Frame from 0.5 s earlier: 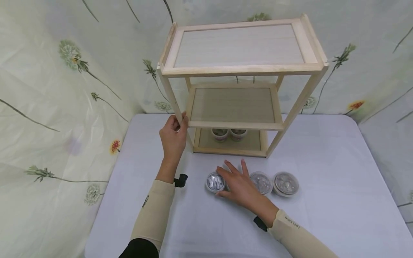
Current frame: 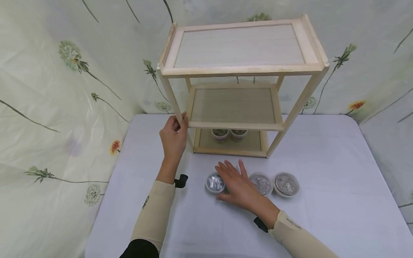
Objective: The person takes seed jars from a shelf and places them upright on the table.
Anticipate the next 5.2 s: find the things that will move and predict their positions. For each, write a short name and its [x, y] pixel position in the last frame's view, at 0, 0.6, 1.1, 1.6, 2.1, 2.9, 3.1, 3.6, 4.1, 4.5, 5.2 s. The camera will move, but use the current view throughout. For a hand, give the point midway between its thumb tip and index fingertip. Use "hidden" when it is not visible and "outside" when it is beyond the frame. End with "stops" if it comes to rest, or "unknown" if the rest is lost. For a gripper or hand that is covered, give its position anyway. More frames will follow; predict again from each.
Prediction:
right hand: [224, 181] [222, 174] [229, 158] [238, 138] [242, 133] [240, 130] [241, 130] stops

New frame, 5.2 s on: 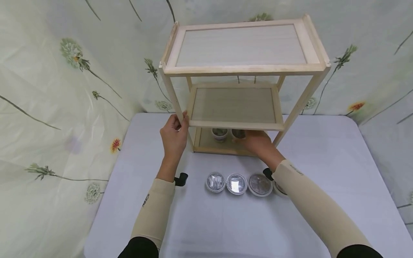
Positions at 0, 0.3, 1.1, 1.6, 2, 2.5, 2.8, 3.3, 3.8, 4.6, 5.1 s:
small round seed jar with clear lid: [239, 134] [239, 136] [236, 141] [229, 145] [213, 152] [199, 163] [196, 166] [193, 172] [192, 177] [194, 179] [195, 179]
right hand: [243, 128] [244, 130] [240, 137] [235, 144] [222, 152] [206, 163] [204, 164] [200, 171] [201, 176] [204, 177] [204, 177]

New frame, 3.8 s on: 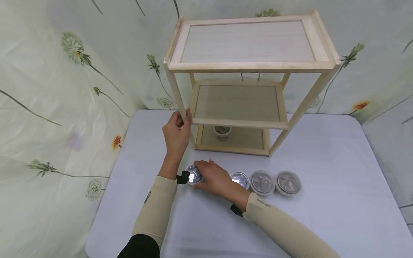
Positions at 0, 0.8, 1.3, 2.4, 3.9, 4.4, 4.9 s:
right hand: [203, 174] [206, 175] [206, 175] [211, 168] [223, 132] [226, 128] [227, 128]

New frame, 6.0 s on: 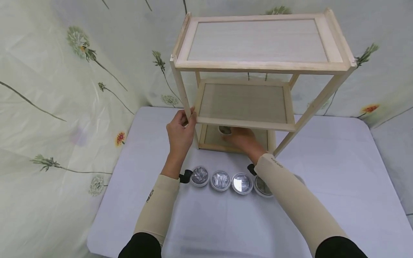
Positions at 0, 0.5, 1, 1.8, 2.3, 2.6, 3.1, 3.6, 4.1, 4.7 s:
smallest round seed jar with clear lid: [225, 130] [223, 132] [212, 137] [189, 153] [183, 163] [180, 168] [181, 172] stops
right hand: [232, 129] [230, 128] [218, 134] [196, 153] [191, 162] [187, 167] [187, 171] [187, 171] [189, 171] [191, 171]

